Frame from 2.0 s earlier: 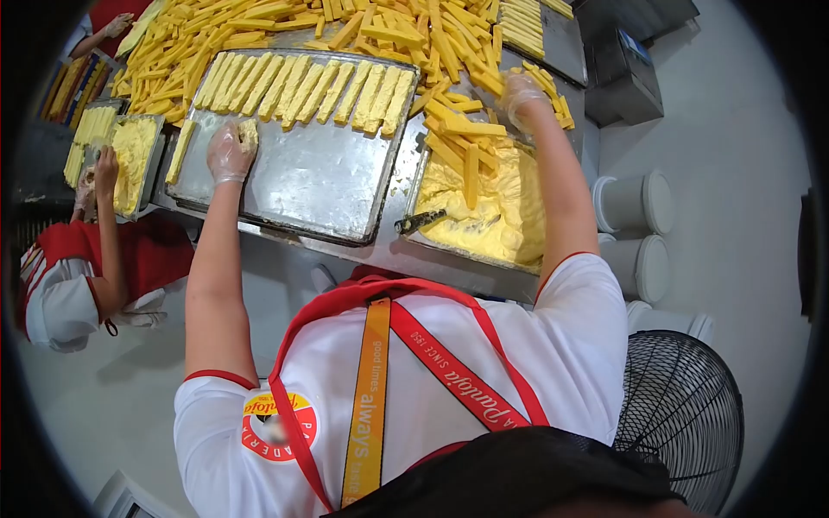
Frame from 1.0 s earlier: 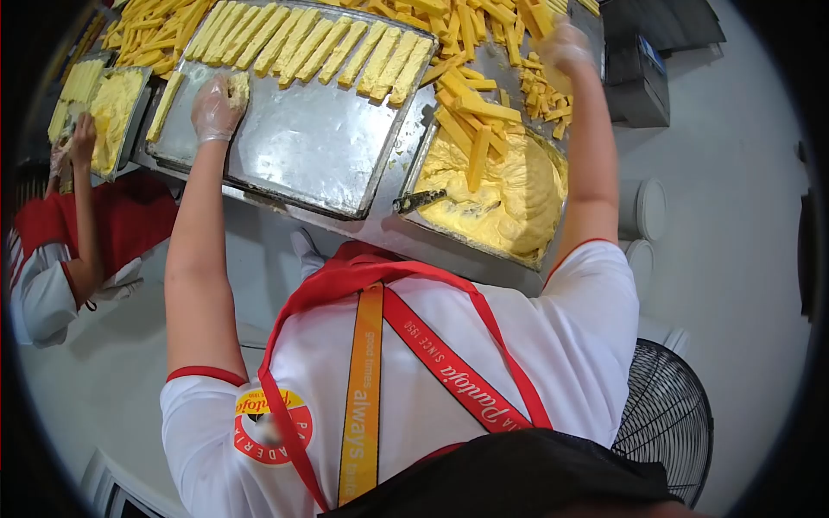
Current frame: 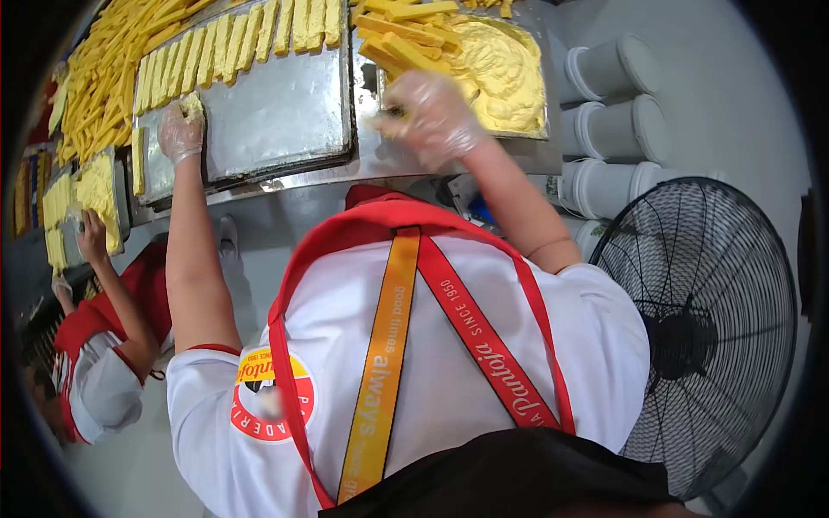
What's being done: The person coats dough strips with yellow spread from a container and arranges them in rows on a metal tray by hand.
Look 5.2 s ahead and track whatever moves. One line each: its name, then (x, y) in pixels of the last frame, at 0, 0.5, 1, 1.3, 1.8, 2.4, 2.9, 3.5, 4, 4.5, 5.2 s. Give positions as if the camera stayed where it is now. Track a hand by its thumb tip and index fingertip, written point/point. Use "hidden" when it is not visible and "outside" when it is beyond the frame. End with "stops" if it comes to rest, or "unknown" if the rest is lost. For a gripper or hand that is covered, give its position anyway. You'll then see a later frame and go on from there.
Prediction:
black-handled spatula: (392, 114) (401, 115) (489, 90) (510, 55) (491, 81) (512, 70) (506, 86) (517, 76) (521, 81) (526, 92) (486, 89)
yellow dough strip: hidden hidden hidden (427, 68) (445, 112) (445, 101) (447, 96) (459, 112) (460, 115) (143, 155) (146, 154)
left hand: (196, 100)/(183, 105) (243, 54)/(220, 48) (408, 65)/(417, 55) (417, 77)/(423, 59) (437, 128)/(447, 106) (430, 115)/(429, 77) (434, 108)/(429, 102) (430, 113)/(440, 107) (440, 125)/(433, 116) (149, 179)/(141, 184) (409, 94)/(409, 67)
right hand: (381, 124)/(394, 104) (385, 133)/(389, 118) (474, 106)/(479, 92) (497, 75)/(511, 69) (498, 100)/(501, 89) (511, 80)/(517, 70) (523, 96)/(524, 90) (519, 79)/(522, 78) (511, 85)/(512, 97) (513, 92)/(523, 90) (479, 104)/(487, 93)

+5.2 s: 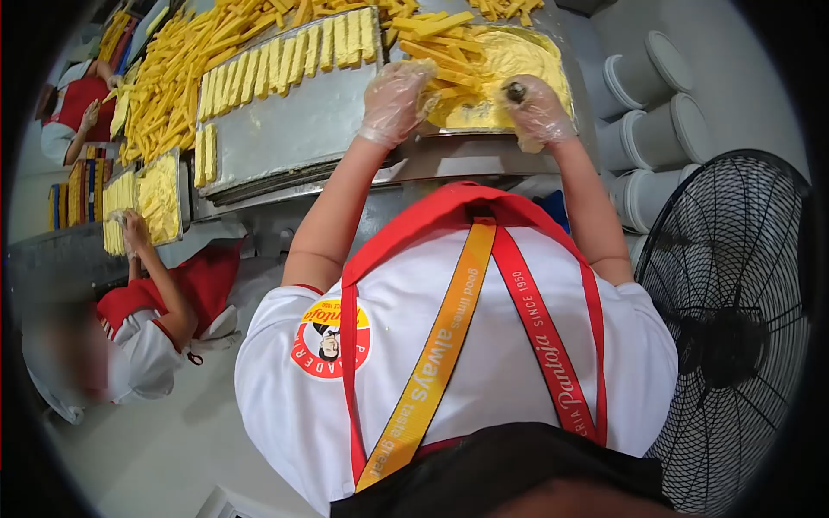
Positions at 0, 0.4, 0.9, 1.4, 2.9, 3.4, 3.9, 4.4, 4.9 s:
black-handled spatula: (514, 92) (512, 88) (546, 70) (554, 86) (558, 98) (551, 95) (511, 88) (539, 74) (561, 77)
yellow dough strip: hidden (474, 65) (501, 62) (492, 104) (388, 83) (217, 149) stops
yellow dough strip: hidden hidden hidden hidden hidden hidden hidden (446, 70) (487, 100)
left hand: (435, 93)/(432, 70) (465, 77)/(478, 65) (500, 80)/(509, 60) (477, 115)/(475, 83) (368, 106)/(361, 98) (219, 175)/(212, 179) (422, 89)/(418, 68) (418, 77)/(416, 64) (468, 106)/(467, 79)
right hand: (501, 98)/(508, 89) (502, 86)/(510, 83) (533, 73)/(540, 68) (547, 83)/(548, 81) (544, 93)/(554, 98) (538, 89)/(548, 89) (498, 92)/(506, 86) (524, 81)/(529, 82) (551, 72)/(556, 73)

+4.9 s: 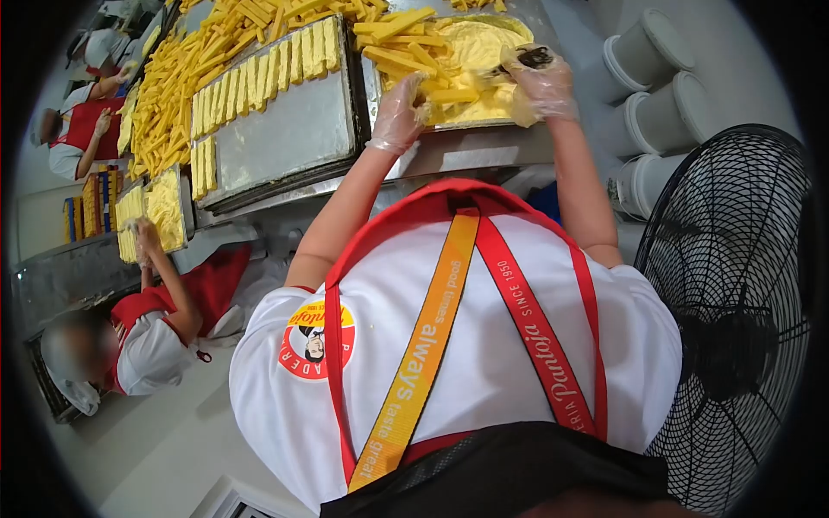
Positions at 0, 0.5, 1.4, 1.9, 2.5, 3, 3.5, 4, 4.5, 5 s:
black-handled spatula: (521, 62) (507, 76) (526, 65) (534, 67) (515, 69) (474, 77) (490, 60) (495, 65) (498, 68) (514, 68)
yellow dough strip: (448, 96) (453, 99) (460, 103) (382, 84) (218, 158) stops
yellow dough strip: hidden hidden hidden hidden hidden (395, 24) (405, 26) (442, 91) (445, 94) (443, 101)
left hand: (428, 105)/(423, 77) (441, 100)/(435, 75) (432, 110)/(436, 103) (356, 114)/(348, 107) (224, 180)/(212, 184) (373, 64)/(372, 43) (367, 59)/(373, 52) (416, 103)/(415, 94) (430, 101)/(422, 77) (430, 104)/(418, 100)
right hand: (508, 58)/(516, 58) (506, 66)/(507, 71) (509, 59)/(525, 66) (516, 70)/(533, 78) (497, 69)/(512, 72) (460, 83)/(467, 72) (474, 68)/(481, 69) (483, 66)/(492, 61) (486, 68)/(492, 69) (497, 62)/(510, 60)

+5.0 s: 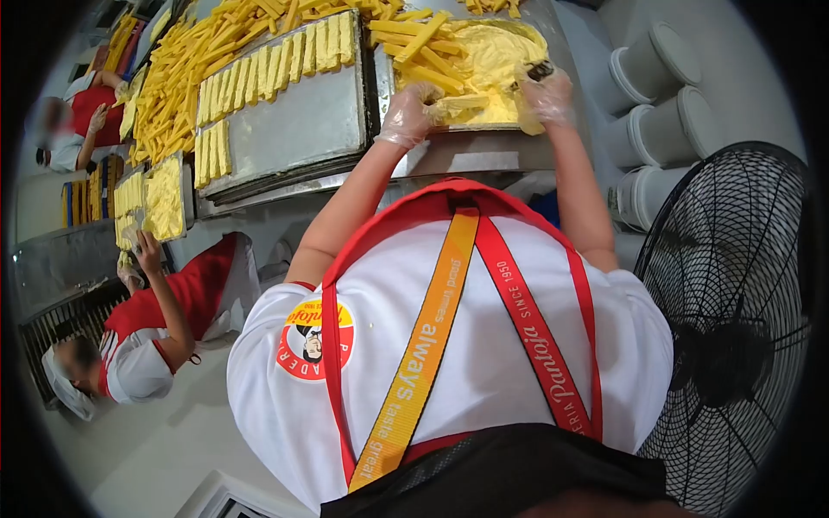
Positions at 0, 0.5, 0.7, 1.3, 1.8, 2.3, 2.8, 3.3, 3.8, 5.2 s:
black-handled spatula: (531, 75) (544, 85) (542, 85) (510, 85) (530, 59) (509, 88) (530, 72) (540, 78) (548, 78) (525, 71)
yellow dough strip: (460, 104) (337, 84) (220, 147) (228, 147) stops
yellow dough strip: (422, 36) (422, 36) (422, 36) (422, 36) (431, 32) (457, 70) (473, 90) (467, 94) (380, 81) (236, 145)
left hand: (447, 106)/(434, 101) (324, 115)/(315, 112) (224, 170)/(215, 172) (251, 147)/(229, 149) (414, 73)/(414, 58) (438, 83)/(431, 73) (461, 101)/(453, 77) (458, 100)/(443, 82) (369, 107)/(356, 99) (406, 74)/(412, 59)
right hand: (515, 68)/(527, 68) (526, 80)/(537, 85) (524, 81)/(533, 82) (492, 91)/(502, 85) (510, 64)/(519, 60) (498, 92)/(502, 86) (518, 72)/(528, 71) (524, 72)/(534, 75) (531, 78)/(541, 84) (513, 74)/(519, 73)

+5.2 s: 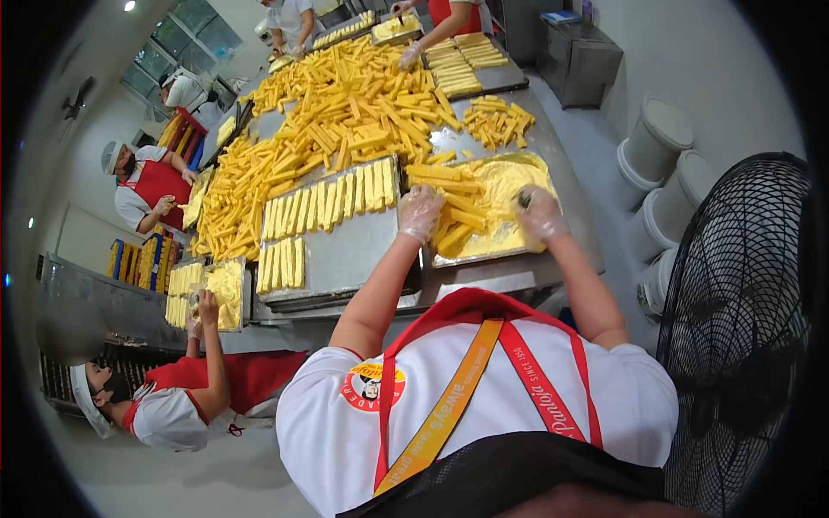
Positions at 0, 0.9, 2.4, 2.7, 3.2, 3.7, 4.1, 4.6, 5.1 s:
yellow dough strip: hidden (476, 231) (345, 231) (305, 257) stops
yellow dough strip: hidden hidden hidden hidden hidden (465, 197) (477, 222) (480, 215) (485, 224)
left hand: (435, 213)/(438, 200) (460, 238)/(458, 222) (344, 255)/(335, 257) (305, 278)/(299, 280) (381, 238)/(374, 228) (452, 206)/(455, 200) (467, 224)/(460, 213) (461, 234)/(466, 222) (461, 241)/(469, 225)
right hand: (515, 203)/(520, 200) (516, 204)/(522, 199) (526, 198)/(531, 191) (520, 196)/(527, 189) (502, 206)/(512, 204) (506, 195)/(513, 193) (511, 190)/(518, 187) (505, 187)/(507, 186) (513, 189)/(528, 190)

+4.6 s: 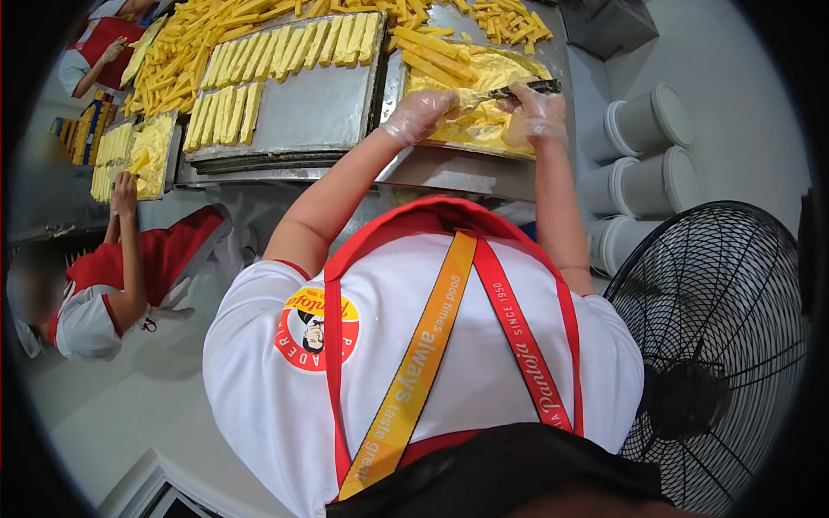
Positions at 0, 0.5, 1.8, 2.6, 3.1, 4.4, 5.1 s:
black-handled spatula: (518, 89) (530, 94) (512, 97) (519, 91) (513, 95) (483, 113) (487, 111)
yellow dough strip: (469, 102) (470, 114) (262, 107) stops
yellow dough strip: hidden hidden hidden (452, 107) (452, 110) (277, 105) (277, 105)
left hand: (440, 115)/(450, 104) (437, 122)/(453, 108) (371, 105)/(350, 82) (434, 116)/(432, 91) (438, 113)/(428, 99) (280, 108)/(244, 110) (416, 69)/(411, 56)
right hand: (513, 84)/(512, 84) (514, 90)/(528, 98) (499, 97)/(505, 90) (507, 87)/(510, 85) (499, 90)/(504, 91) (471, 112)/(478, 108) (470, 108)/(477, 106)

